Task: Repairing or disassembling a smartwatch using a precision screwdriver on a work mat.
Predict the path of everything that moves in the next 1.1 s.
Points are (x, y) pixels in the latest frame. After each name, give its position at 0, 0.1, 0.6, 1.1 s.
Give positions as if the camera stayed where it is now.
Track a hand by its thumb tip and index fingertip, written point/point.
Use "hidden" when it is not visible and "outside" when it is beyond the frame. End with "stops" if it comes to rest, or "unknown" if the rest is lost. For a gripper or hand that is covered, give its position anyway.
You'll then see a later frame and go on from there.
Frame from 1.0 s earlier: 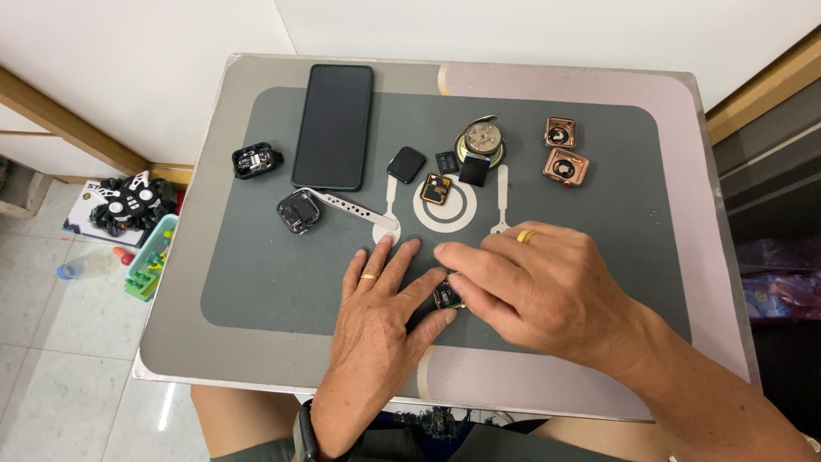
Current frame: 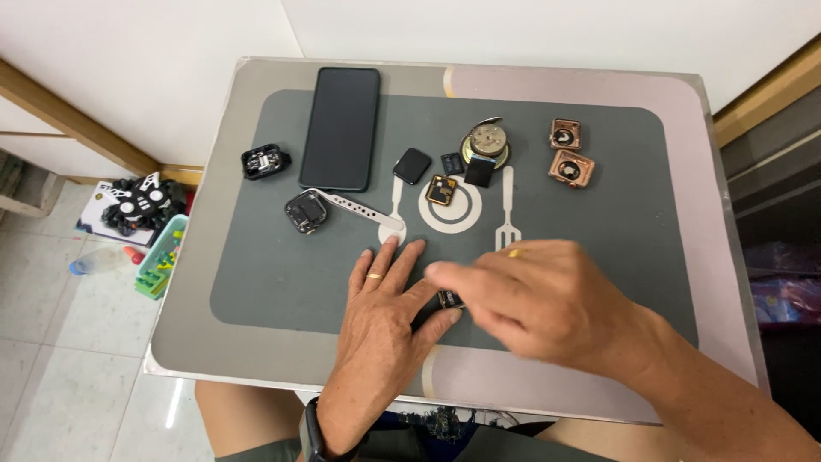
right hand: (472, 278)/(439, 270) (470, 273)/(446, 261) (480, 273)/(438, 262) (479, 267)/(441, 252)

